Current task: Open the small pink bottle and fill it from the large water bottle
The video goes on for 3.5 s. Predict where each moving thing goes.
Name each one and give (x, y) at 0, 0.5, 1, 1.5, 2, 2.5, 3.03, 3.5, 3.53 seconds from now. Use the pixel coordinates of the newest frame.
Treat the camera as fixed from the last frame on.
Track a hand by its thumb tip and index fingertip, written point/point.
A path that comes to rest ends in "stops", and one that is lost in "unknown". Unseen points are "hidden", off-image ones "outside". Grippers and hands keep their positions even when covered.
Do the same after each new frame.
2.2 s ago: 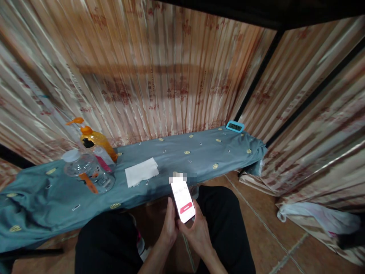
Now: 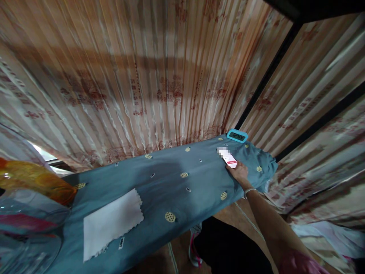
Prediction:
white cloth: (112, 223) (112, 223) (112, 223) (120, 220) (120, 226) (141, 215) stops
right hand: (227, 165)/(238, 161) (228, 164)/(239, 160) (220, 174)/(232, 166) (134, 202)/(141, 186) (126, 213)/(134, 190) (146, 201)/(153, 186) (125, 245)/(121, 223) stops

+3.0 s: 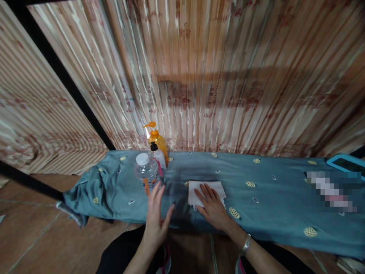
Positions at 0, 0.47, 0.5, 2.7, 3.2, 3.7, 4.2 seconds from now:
large clear water bottle: (148, 175) hidden hidden hidden (164, 181) stops
white bottle cap: (143, 159) hidden hidden hidden hidden (154, 161) (152, 160)
right hand: (197, 206)/(195, 190) (197, 205)/(195, 190) (197, 205)/(195, 190) (189, 193)/(191, 180) (134, 166)/(158, 159) (144, 163)/(156, 161) (139, 166)/(158, 161)

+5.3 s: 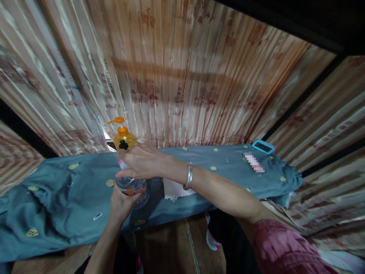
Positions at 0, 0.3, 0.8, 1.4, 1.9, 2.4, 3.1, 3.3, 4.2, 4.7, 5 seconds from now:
white bottle cap: (124, 164) (123, 164) (128, 163) (127, 165) (126, 166) (138, 156) (211, 184) (213, 185) stops
small pink bottle: (121, 161) (121, 161) (121, 161) (121, 161) (121, 161) (121, 161) (121, 161) (121, 161) (122, 164) (142, 161) (174, 173)
black bottle cap: (123, 145) (123, 145) (123, 145) (123, 145) (123, 145) (123, 145) (123, 145) (123, 145) (120, 148) (146, 145) (178, 156)
left hand: (143, 186)/(127, 177) (143, 186)/(127, 177) (142, 189)/(128, 177) (142, 190)/(127, 177) (142, 190)/(127, 177) (143, 189)/(127, 178) (142, 188)/(126, 179) (142, 189)/(127, 179) (141, 190)/(127, 178) (137, 189)/(120, 177) (137, 187)/(115, 174)
right hand: (115, 170)/(121, 160) (123, 170)/(124, 165) (121, 177)/(124, 163) (123, 173)/(130, 166) (128, 172)/(127, 169) (128, 166)/(130, 161) (208, 183)/(210, 179) (210, 185)/(214, 179) (116, 152)/(121, 147) (141, 151)/(143, 145) (176, 160)/(177, 156)

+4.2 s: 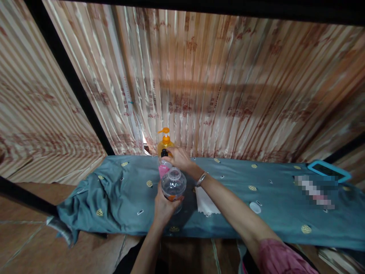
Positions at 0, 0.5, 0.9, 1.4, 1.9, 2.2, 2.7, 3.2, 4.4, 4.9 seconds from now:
small pink bottle: (165, 167) (182, 168) (214, 185) (221, 186) (227, 179) (228, 188) (219, 185) (216, 187) stops
black bottle cap: (164, 153) (187, 153) (219, 168) (221, 171) (223, 164) (231, 168) (222, 170) (225, 171) stops
left hand: (181, 196)/(169, 181) (177, 193)/(163, 179) (178, 192)/(160, 176) (220, 206)/(205, 181) unknown
right hand: (163, 157)/(165, 152) (184, 158)/(184, 153) (218, 171)/(217, 167) (220, 175)/(220, 171) (220, 168)/(221, 163) (229, 172)/(225, 169) (221, 174)/(217, 168) (221, 177)/(222, 170) (223, 177)/(224, 170) (222, 177)/(225, 170)

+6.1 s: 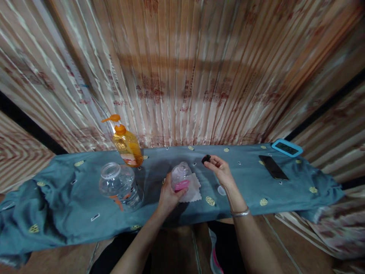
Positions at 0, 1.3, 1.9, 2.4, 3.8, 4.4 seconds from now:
large clear water bottle: (121, 186) (121, 186) (121, 186) (122, 187) hidden (213, 211)
black bottle cap: (206, 159) (207, 179) (207, 179) (207, 179) (207, 179) hidden
left hand: (184, 188)/(177, 174) (180, 197)/(167, 175) (131, 197)/(91, 182) (135, 189)/(116, 182) (185, 232)/(175, 177) (187, 180)/(180, 165)
right hand: (204, 164)/(204, 160) (213, 184)/(213, 174) (181, 232)/(176, 225) (173, 238)/(167, 235) unknown

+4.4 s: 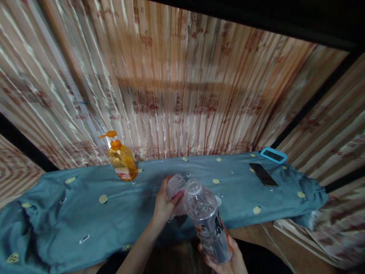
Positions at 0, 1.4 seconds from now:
large clear water bottle: (208, 222) (212, 232)
right hand: (228, 235)/(210, 231) (230, 248)/(215, 240)

